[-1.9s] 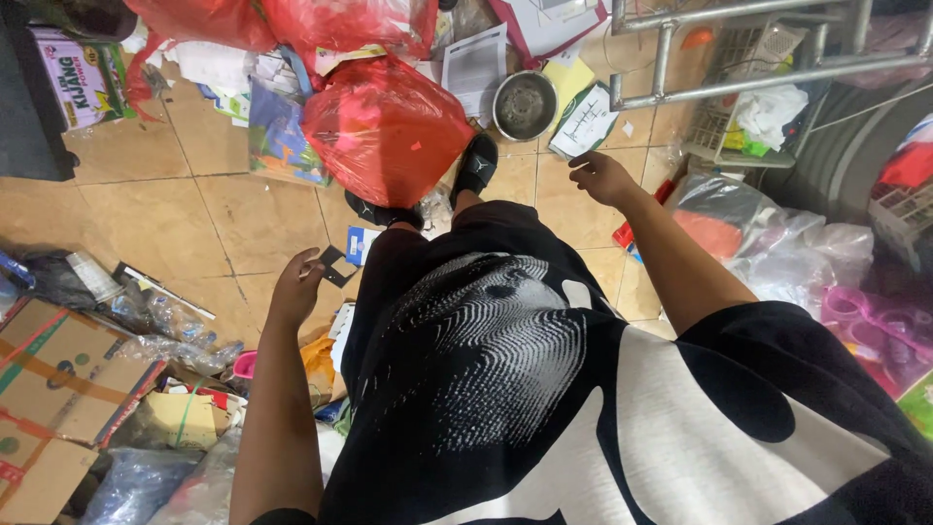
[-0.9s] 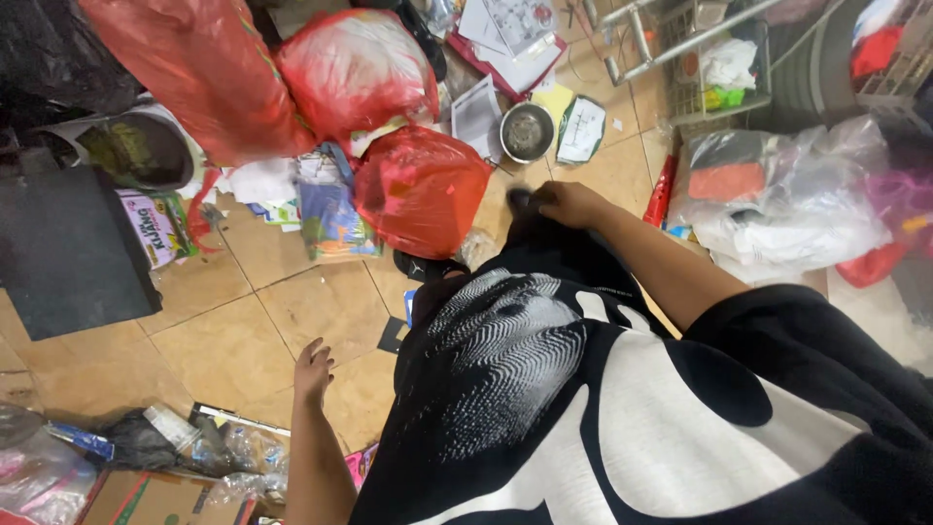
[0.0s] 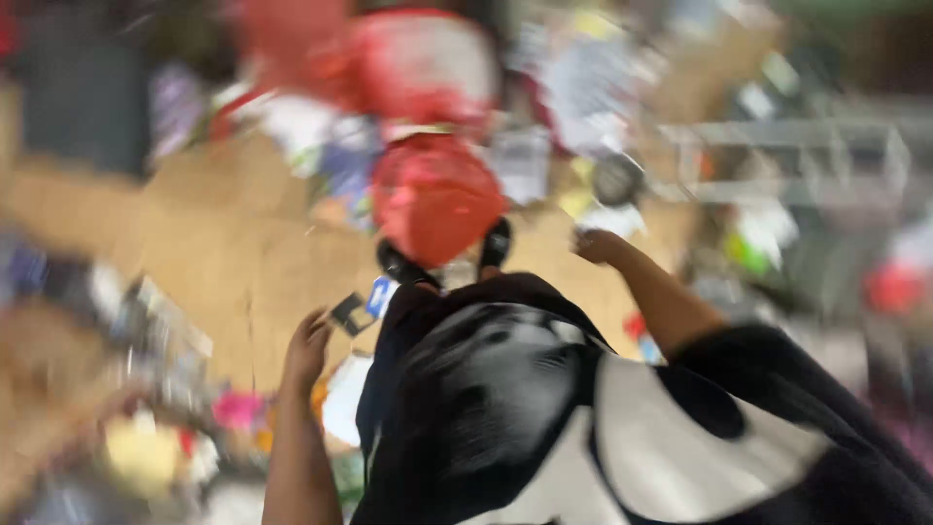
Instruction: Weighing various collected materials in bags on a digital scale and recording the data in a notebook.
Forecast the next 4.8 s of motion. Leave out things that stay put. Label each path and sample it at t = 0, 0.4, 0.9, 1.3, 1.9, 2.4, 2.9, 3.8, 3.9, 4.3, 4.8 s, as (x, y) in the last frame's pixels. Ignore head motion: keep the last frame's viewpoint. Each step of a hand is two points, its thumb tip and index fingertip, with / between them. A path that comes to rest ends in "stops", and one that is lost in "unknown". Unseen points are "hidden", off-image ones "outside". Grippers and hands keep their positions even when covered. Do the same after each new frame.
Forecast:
left hand: (324, 326)/(321, 310) (376, 376)/(367, 365) outside/(384, 522) (451, 479)/(446, 473) outside outside outside outside outside outside outside
right hand: (571, 246)/(568, 235) (540, 190)/(539, 189) (379, 304)/(376, 301) (359, 261)/(363, 260) (315, 302)/(310, 303) (208, 373)/(212, 368) (320, 315)/(325, 310) (291, 389)/(293, 382) (287, 393)/(288, 387) (294, 408)/(296, 401) (340, 429)/(340, 426)

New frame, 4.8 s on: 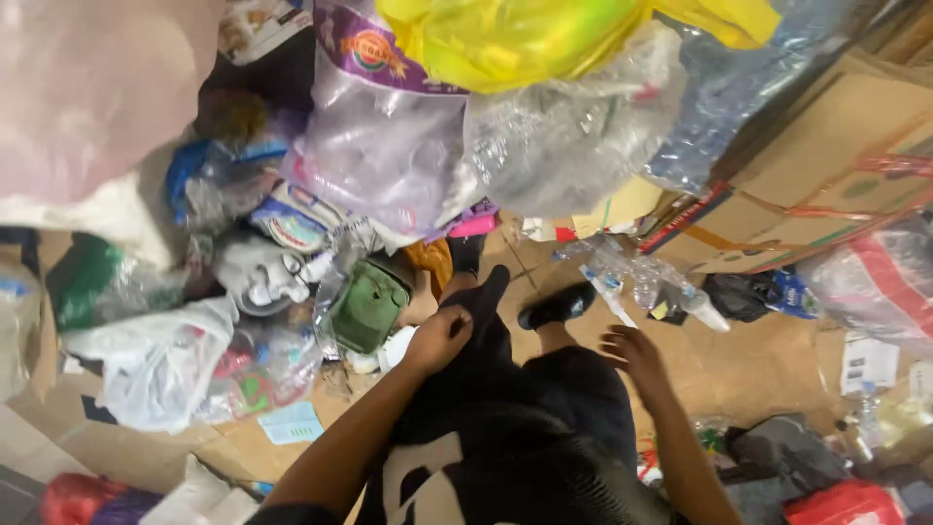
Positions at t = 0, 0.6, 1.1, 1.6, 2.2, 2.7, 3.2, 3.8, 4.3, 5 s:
purple plastic bag of cups: (382, 131) (382, 131) (382, 131) (339, 116) (314, 166) (537, 332) (414, 303) (368, 143) (630, 20) outside
yellow plastic bag: (518, 32) (405, 71) (447, 59) (508, 66) (508, 66) (508, 66) (508, 66) (508, 66) (508, 66) hidden
left hand: (469, 325)/(465, 320) (354, 90)/(287, 50) (327, 4)/outside outside (272, 351)/(251, 323) outside (499, 518)/outside (315, 228)/(311, 216) outside outside
right hand: (620, 341)/(612, 332) (454, 303)/(445, 298) (444, 295)/(436, 290) (414, 224)/(405, 217) (490, 236)/(487, 214) (567, 403)/(561, 359) (536, 315)/(561, 255) (504, 154)/(511, 150) (731, 35)/(720, 49) outside

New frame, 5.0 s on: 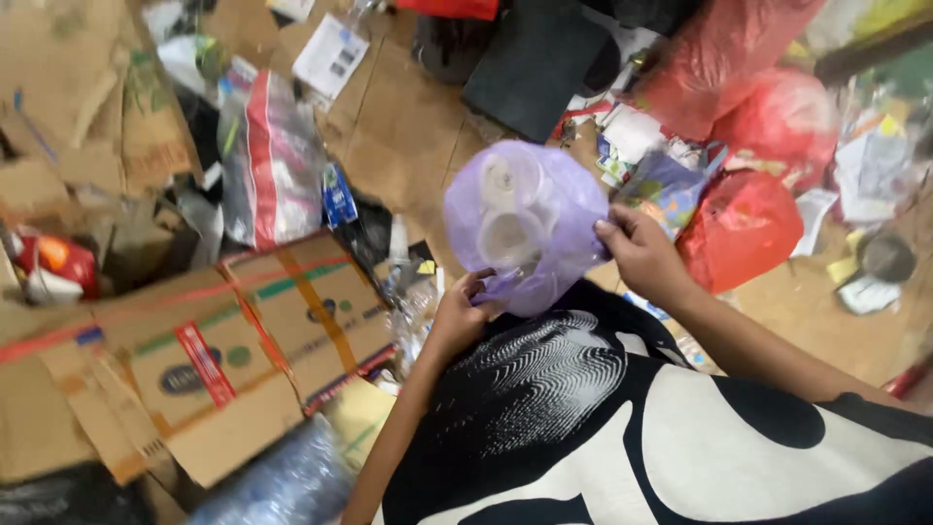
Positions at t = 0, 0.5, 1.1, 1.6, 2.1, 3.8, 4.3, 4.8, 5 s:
purple plastic bag of cups: (525, 226) outside outside outside outside outside stops
left hand: (499, 300)/(492, 269) outside outside outside outside outside outside outside outside
right hand: (595, 222)/(589, 231) outside outside outside outside outside unknown

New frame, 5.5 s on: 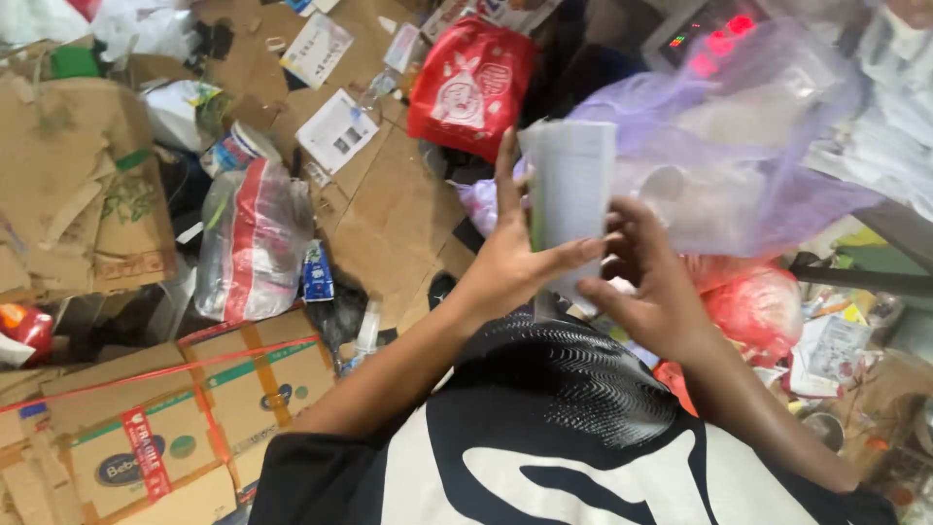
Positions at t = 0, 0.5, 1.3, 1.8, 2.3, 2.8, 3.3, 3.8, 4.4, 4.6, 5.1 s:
green-covered lined notebook: (569, 204) (445, 186) (497, 203) (493, 210) (492, 202) (502, 200) (533, 204) (684, 307) (701, 298) (673, 284) (651, 275)
blue pencil: hidden (448, 183) (584, 278) (647, 278) (634, 291) (542, 313) (590, 322) (803, 457) (787, 402) (756, 386) (677, 338)
left hand: (601, 249)/(513, 134) (422, 229)/(447, 212) (443, 251)/(482, 236) (436, 252)/(479, 229) (443, 248)/(483, 223) (453, 242)/(495, 223) (457, 204)/(493, 159) (619, 304)/(632, 218) (609, 314)/(634, 226) (575, 269)/(619, 214) (572, 211)/(626, 197)
right hand: (593, 273)/(618, 196) (512, 219)/(518, 183) (540, 242)/(546, 228) (597, 233)/(585, 219) (601, 244)/(600, 227) (498, 284)/(512, 245) (570, 298)/(566, 274) (729, 428)/(712, 375) (681, 351)/(702, 338) (642, 330)/(668, 321) (607, 282)/(626, 275)

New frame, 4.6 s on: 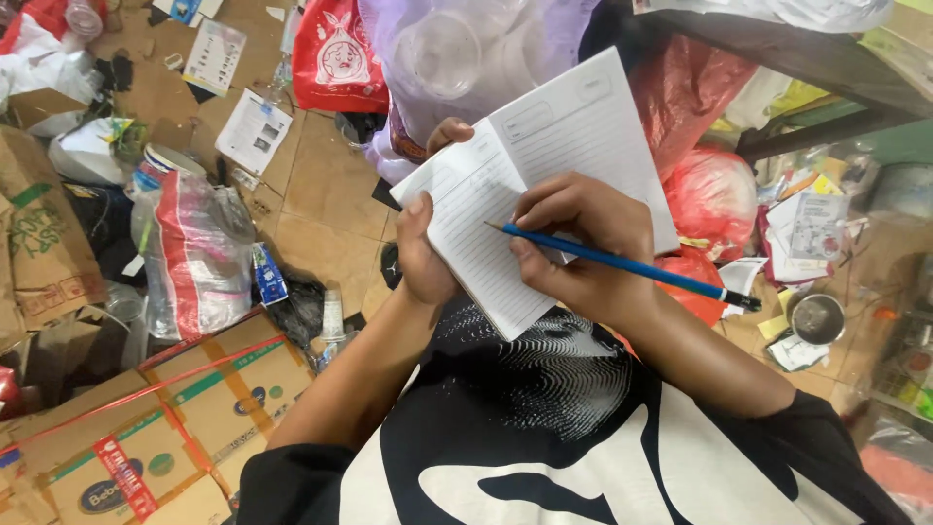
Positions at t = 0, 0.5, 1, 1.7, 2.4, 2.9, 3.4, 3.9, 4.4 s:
green-covered lined notebook: (528, 187) (519, 187) (482, 133) (376, 114) (337, 119) (341, 122) (335, 124) (329, 116) (328, 116)
blue pencil: (622, 264) (548, 239) (527, 224) (422, 223) (389, 226) (385, 233) (387, 236) (394, 233) (379, 231)
left hand: (421, 194)/(464, 132) (425, 141)/(486, 117) (371, 98)/(448, 85) (233, 113)/(334, 75) (186, 128)/(294, 80) (192, 137)/(294, 82) (191, 144)/(289, 85) (183, 139)/(272, 81) (189, 148)/(276, 89)
right hand: (513, 241)/(529, 224) (477, 204)/(492, 191) (443, 190)/(452, 172) (333, 180)/(344, 164) (298, 194)/(306, 175) (298, 191)/(308, 179) (296, 191)/(315, 183) (304, 184)/(324, 172) (295, 185)/(313, 174)

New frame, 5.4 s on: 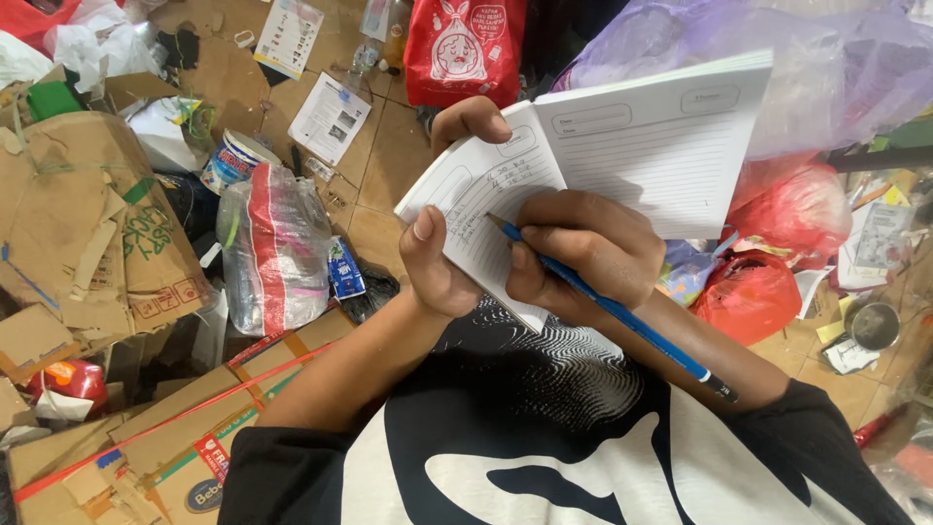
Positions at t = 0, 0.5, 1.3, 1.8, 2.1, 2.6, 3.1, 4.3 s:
green-covered lined notebook: (566, 182) (562, 183) (566, 183) (559, 183) (557, 181) (560, 188) (522, 212) (695, 245)
blue pencil: (611, 306) (607, 305) (638, 313) (612, 298) (603, 287) (604, 294) (599, 319) (761, 322)
left hand: (432, 221)/(488, 140) (429, 220)/(486, 141) (434, 214)/(487, 134) (430, 210)/(483, 139) (427, 213)/(480, 142) (431, 210)/(475, 143) (393, 247)/(449, 160) (597, 339)/(593, 227)
right hand: (509, 239)/(536, 235) (510, 235)/(538, 233) (535, 243)/(560, 234) (543, 248)/(558, 239) (542, 247)/(550, 234) (539, 251)/(552, 242) (515, 268)/(539, 252) (661, 295)/(694, 279)

